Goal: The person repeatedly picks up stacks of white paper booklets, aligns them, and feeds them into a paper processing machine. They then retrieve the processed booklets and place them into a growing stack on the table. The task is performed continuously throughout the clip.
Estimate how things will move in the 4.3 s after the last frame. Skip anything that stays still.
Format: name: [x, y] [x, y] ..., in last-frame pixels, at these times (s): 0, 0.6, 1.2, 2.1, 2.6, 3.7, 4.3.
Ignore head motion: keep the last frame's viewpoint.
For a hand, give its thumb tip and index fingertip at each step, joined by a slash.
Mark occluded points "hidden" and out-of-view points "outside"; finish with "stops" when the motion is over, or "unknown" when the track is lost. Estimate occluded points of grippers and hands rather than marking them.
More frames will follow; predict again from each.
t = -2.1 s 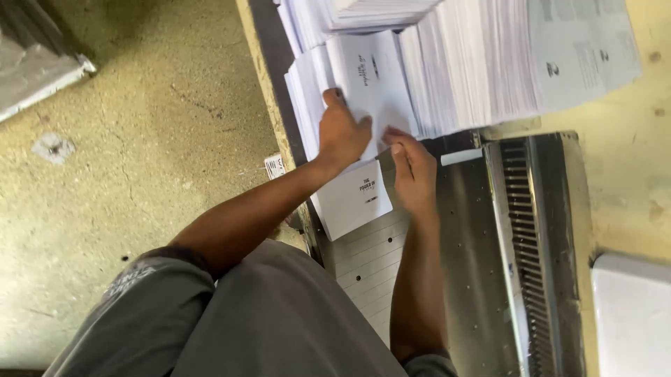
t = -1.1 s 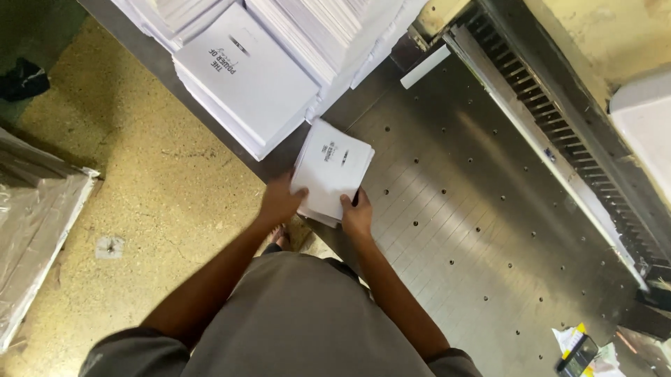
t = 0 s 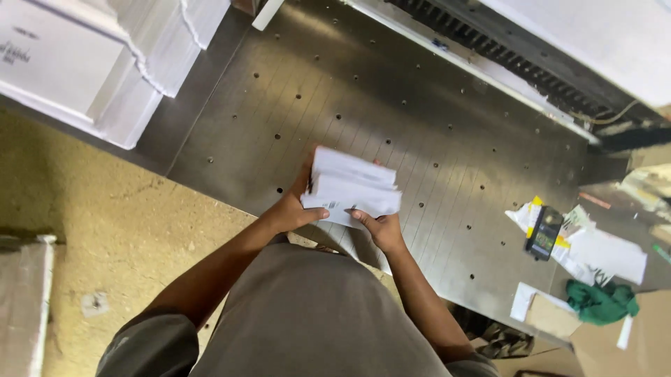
stack of white printed booklets: [352, 190] [376, 165] [366, 167] [387, 171] [379, 206] [384, 200] [384, 202]
left hand: [329, 212]/[315, 150] [346, 182]/[353, 133] [357, 180]/[355, 155] [359, 190]/[363, 139] [351, 212]/[369, 157] [346, 219]/[357, 156] [350, 219]/[356, 157]
right hand: [353, 203]/[364, 176] [373, 189]/[405, 161] [370, 168]/[386, 156] [383, 191]/[403, 174] [371, 217]/[403, 198] [383, 235]/[431, 177] [393, 257]/[432, 183]

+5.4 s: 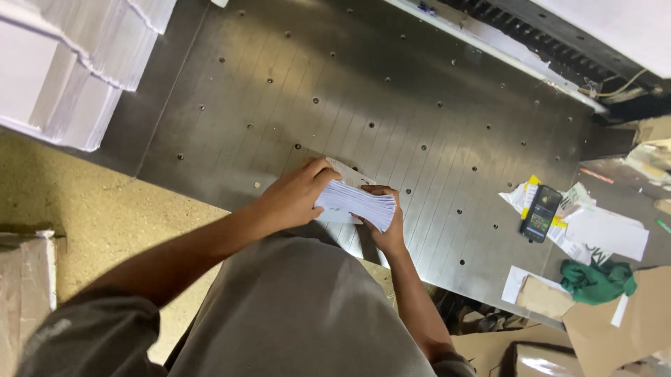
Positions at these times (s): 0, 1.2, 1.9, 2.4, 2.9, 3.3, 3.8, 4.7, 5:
stack of white printed booklets: [353, 199] [345, 190] [343, 174] [332, 172] [326, 173] [318, 166] [339, 71] [371, 2] [370, 2]
left hand: [320, 208]/[336, 180] [323, 192]/[312, 173] [316, 181]/[320, 145] [323, 180]/[327, 153] [308, 180]/[317, 149] [291, 175]/[291, 171] [315, 75]/[295, 59] outside/[340, 2] outside/[341, 2]
right hand: [350, 215]/[375, 194] [341, 200]/[335, 171] [340, 189]/[366, 165] [347, 192]/[347, 165] [346, 193]/[349, 170] [319, 161]/[334, 162] [346, 89]/[358, 92] [398, 10]/[405, 16] [395, 12]/[401, 17]

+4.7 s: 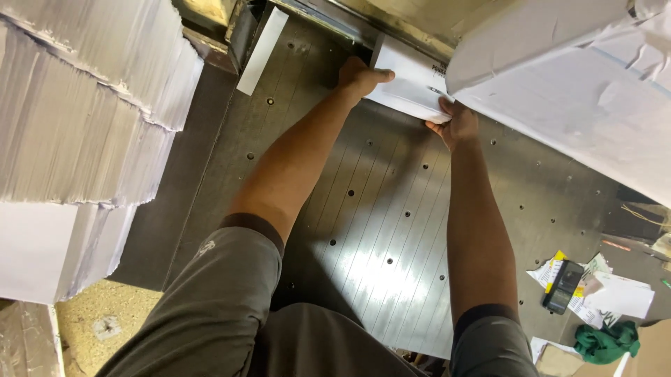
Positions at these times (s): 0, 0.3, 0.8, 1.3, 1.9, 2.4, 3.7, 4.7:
stack of white printed booklets: [409, 84] [408, 85] [408, 87] [414, 95] [411, 98] [411, 89] [384, 144] [388, 314]
left hand: [394, 75]/[372, 78] [392, 77]/[374, 82] [388, 85]/[356, 97] [405, 76]/[385, 94] [402, 84]/[381, 97] [401, 89]/[383, 99] [358, 146]/[345, 154] [360, 321]/[365, 272]
right hand: [440, 98]/[444, 97] [436, 98]/[440, 98] [436, 104]/[443, 101] [399, 123]/[399, 117] [396, 121]/[394, 121] [392, 134]/[418, 120] [419, 171]/[414, 169] [379, 322]/[411, 286]

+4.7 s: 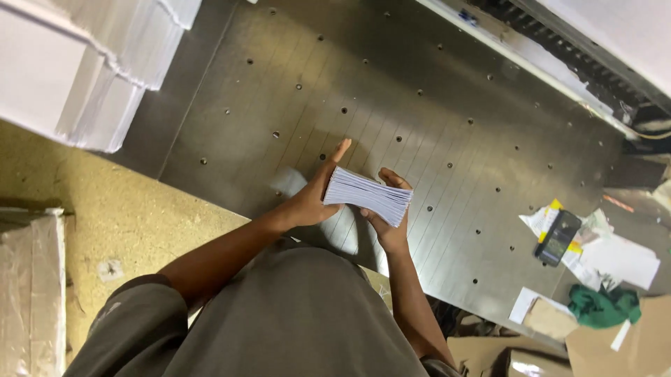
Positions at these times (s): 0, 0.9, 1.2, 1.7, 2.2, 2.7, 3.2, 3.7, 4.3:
stack of white printed booklets: [367, 196] [366, 215] [377, 212] [423, 238] [416, 240] [408, 235] [390, 220] [377, 195] [400, 189]
left hand: [340, 201]/[346, 140] [342, 213]/[331, 194] [342, 228]/[334, 179] [424, 255]/[411, 239] [411, 243]/[400, 250] [399, 237]/[393, 245] [382, 234]/[378, 193] [356, 193]/[357, 152] [367, 199]/[362, 151]
right hand: [359, 207]/[393, 177] [377, 218]/[370, 207] [392, 226]/[406, 193] [438, 228]/[426, 196] [421, 221]/[408, 196] [406, 224]/[392, 203] [405, 211]/[383, 192] [397, 199]/[396, 194] [394, 208]/[412, 190]

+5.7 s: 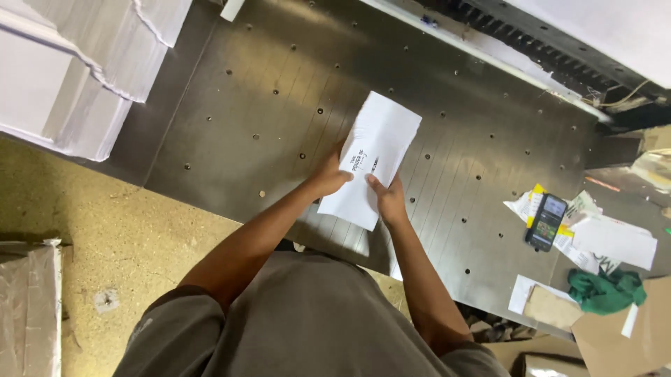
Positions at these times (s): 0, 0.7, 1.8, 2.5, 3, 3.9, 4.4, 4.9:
stack of white printed booklets: [370, 159] [367, 183] [375, 173] [363, 204] [353, 205] [360, 209] [354, 193] [347, 196]
left hand: [359, 174]/[356, 138] [357, 187]/[354, 147] [348, 200]/[342, 145] [330, 218]/[332, 161] [317, 215]/[331, 184] [326, 217]/[316, 204] [331, 201]/[327, 172] [330, 207]/[324, 191]
right hand: [361, 170]/[376, 158] [371, 178]/[383, 170] [365, 208]/[405, 175] [356, 223]/[385, 197] [354, 219]/[378, 197] [344, 209]/[333, 198] [352, 205]/[372, 181] [348, 213]/[342, 185]

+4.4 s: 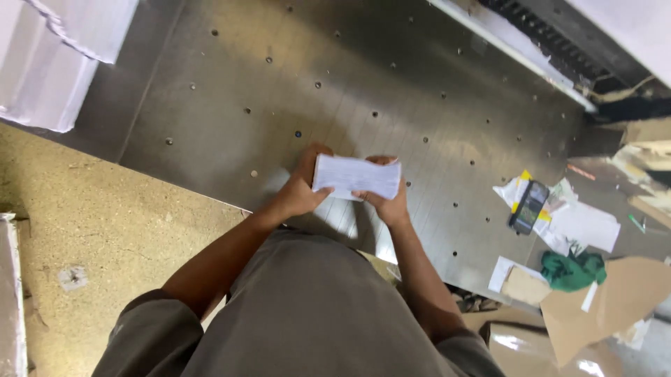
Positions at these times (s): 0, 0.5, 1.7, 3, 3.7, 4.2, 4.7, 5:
stack of white printed booklets: [356, 177] [349, 180] [330, 182] [331, 74] outside outside outside outside
left hand: [332, 185]/[329, 154] [330, 191]/[324, 174] [313, 185]/[313, 156] [309, 91]/[291, 77] outside outside outside/[324, 4] outside/[330, 2]
right hand: [353, 189]/[375, 166] [348, 197]/[345, 169] [347, 194]/[332, 169] [331, 102]/[336, 103] outside/[384, 13] [380, 20]/[384, 12] [381, 22]/[378, 35] [380, 13]/[377, 25]

